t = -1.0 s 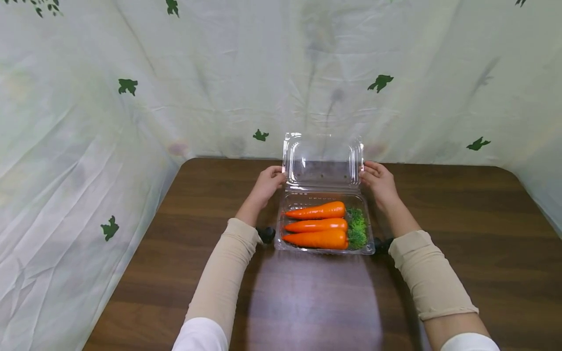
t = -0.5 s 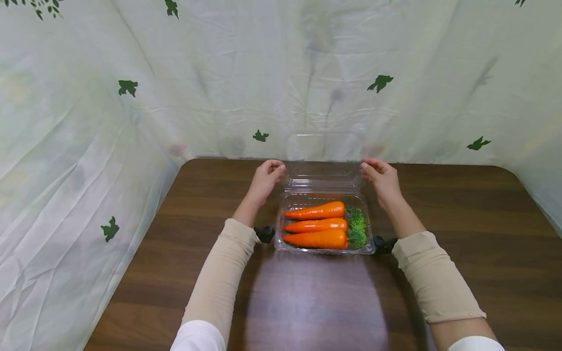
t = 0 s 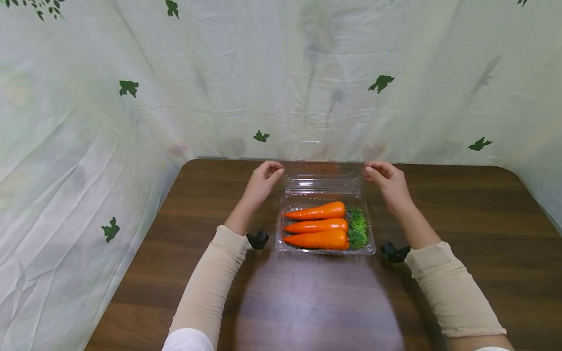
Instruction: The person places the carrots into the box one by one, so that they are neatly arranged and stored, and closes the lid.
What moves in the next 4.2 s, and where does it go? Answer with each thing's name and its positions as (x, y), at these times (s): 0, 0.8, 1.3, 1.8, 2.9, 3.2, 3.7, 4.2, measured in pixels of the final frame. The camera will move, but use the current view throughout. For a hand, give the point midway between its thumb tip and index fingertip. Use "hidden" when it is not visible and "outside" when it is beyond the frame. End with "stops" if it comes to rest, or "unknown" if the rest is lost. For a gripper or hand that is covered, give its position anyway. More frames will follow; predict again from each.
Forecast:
clear plastic clamshell box: (324, 197) (326, 213) (325, 219) stops
left hand: (275, 169) (272, 193) (273, 207) (270, 214) (273, 233) stops
right hand: (357, 167) (363, 196) (361, 213) (361, 220) (361, 240) stops

